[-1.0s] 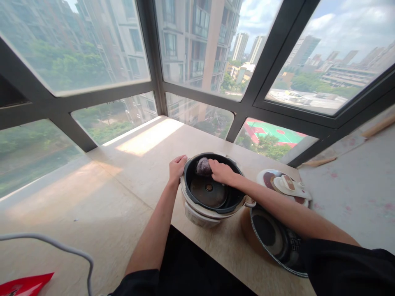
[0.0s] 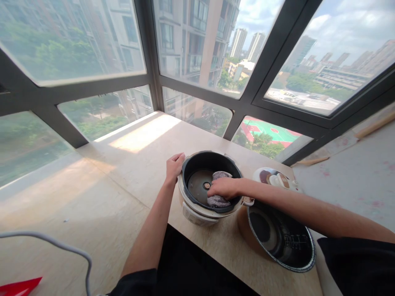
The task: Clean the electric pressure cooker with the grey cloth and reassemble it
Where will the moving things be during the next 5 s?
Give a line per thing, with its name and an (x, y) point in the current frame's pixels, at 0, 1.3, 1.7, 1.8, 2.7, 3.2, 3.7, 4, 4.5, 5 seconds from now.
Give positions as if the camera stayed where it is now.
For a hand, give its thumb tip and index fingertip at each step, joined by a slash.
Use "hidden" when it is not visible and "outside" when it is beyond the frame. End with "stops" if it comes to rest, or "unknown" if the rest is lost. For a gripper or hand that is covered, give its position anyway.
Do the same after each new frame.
grey cloth: (219, 192) hidden hidden (229, 194) (203, 189) (215, 174) (215, 180) (215, 183) (209, 193) (201, 175)

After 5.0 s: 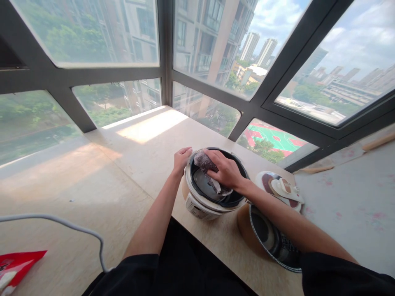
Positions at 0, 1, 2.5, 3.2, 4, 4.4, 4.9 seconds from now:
grey cloth: (209, 169) (232, 166) (201, 174) (198, 163) (217, 197) (230, 184) (209, 171)
right hand: (208, 170)/(202, 152) (227, 153)/(224, 147) (199, 162)/(195, 144) (201, 177)/(202, 160) (228, 196)/(213, 200) (226, 184)/(226, 189) (201, 171)/(202, 175)

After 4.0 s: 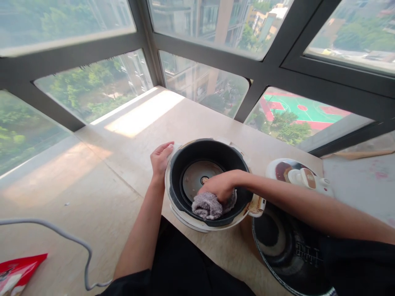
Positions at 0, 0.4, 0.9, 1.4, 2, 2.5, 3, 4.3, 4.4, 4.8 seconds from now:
grey cloth: (209, 205) (228, 185) (201, 170) (194, 167) (225, 185) (200, 195) (199, 187) (214, 179) (213, 182) (207, 194)
right hand: (222, 205)/(204, 208) (223, 185)/(223, 190) (191, 171)/(194, 174) (189, 166)/(183, 166) (228, 179)/(223, 172) (193, 193)/(193, 193) (193, 175)/(186, 157) (198, 170)/(193, 161) (194, 174)/(187, 165) (198, 198)/(189, 197)

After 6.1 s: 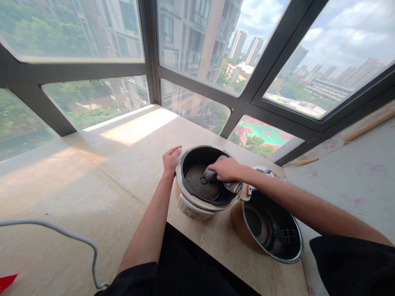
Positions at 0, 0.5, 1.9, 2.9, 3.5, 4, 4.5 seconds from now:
grey cloth: (223, 175) (249, 166) (283, 150) (199, 174) (207, 188) (223, 168) (200, 157)
right hand: (219, 176)/(210, 171) (246, 161)/(235, 147) (279, 156)/(298, 128) (191, 171)/(195, 163) (223, 197)/(208, 192) (232, 164)/(222, 168) (210, 152)/(199, 151)

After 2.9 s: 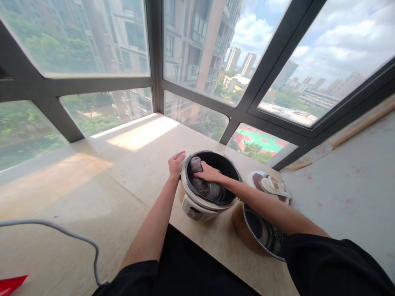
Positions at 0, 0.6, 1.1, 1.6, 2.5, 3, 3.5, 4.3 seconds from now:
grey cloth: (201, 178) (210, 189) (224, 171) (202, 161) (220, 159) (252, 185) (239, 192) (175, 170)
right hand: (194, 175)/(198, 167) (225, 197)/(211, 193) (232, 167)/(223, 171) (211, 156)/(202, 156) (219, 149)/(217, 146) (248, 172)/(245, 171) (239, 183)/(232, 173) (178, 167)/(177, 149)

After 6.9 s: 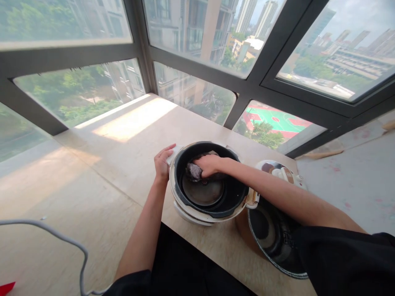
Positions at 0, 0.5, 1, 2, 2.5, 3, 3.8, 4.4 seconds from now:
grey cloth: (197, 170) (221, 186) (218, 190) (297, 280) (259, 276) (217, 273) (180, 265) (144, 210)
left hand: (172, 151)/(175, 146) (172, 151)/(175, 146) (172, 151)/(175, 146) (168, 153)/(170, 157) (178, 260)/(177, 246) (190, 268)/(192, 245) (197, 289)/(183, 238) (155, 205)/(137, 197)
right hand: (201, 178)/(193, 167) (210, 177)/(215, 173) (210, 179)/(216, 181) (318, 287)/(297, 238) (273, 260)/(254, 253) (226, 262)/(218, 239) outside/(187, 259) (268, 222)/(280, 202)

